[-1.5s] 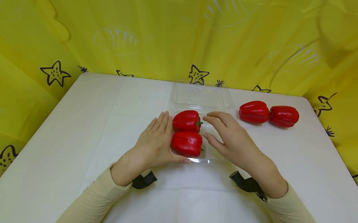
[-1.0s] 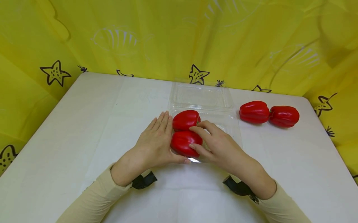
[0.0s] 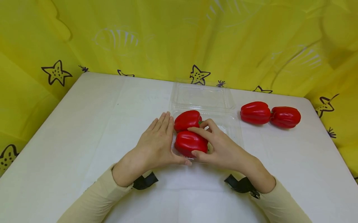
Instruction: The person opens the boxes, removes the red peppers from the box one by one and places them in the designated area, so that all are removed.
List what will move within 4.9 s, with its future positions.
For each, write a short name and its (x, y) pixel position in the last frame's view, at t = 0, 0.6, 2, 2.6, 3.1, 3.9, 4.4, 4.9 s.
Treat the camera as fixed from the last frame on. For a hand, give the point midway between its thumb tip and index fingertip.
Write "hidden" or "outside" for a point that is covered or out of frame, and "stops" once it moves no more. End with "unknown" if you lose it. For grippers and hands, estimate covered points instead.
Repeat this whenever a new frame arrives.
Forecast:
red bell pepper: (191, 144) (195, 144) (222, 134) (248, 122) (258, 121) (258, 128) (257, 130) (258, 133)
right hand: (193, 143) (196, 145) (219, 133) (247, 121) (257, 121) (256, 128) (254, 131) (254, 134)

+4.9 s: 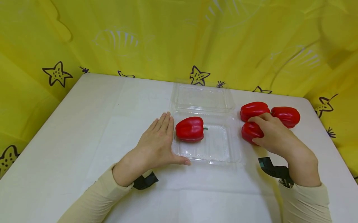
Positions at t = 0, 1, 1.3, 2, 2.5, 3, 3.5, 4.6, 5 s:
red bell pepper: (190, 129) (190, 129) (190, 129) (190, 129) (190, 129) (190, 130) (193, 132) (207, 128) (214, 124)
right hand: (254, 134) (241, 124) (226, 122) (202, 128) (194, 133) (192, 132) (194, 134) (206, 127) (214, 124)

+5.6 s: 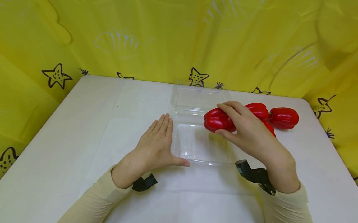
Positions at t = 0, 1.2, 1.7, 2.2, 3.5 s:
red bell pepper: (220, 121) (245, 117) (250, 116) (266, 115) (293, 126)
right hand: (221, 121) (247, 117) (253, 116) (269, 115) (297, 125)

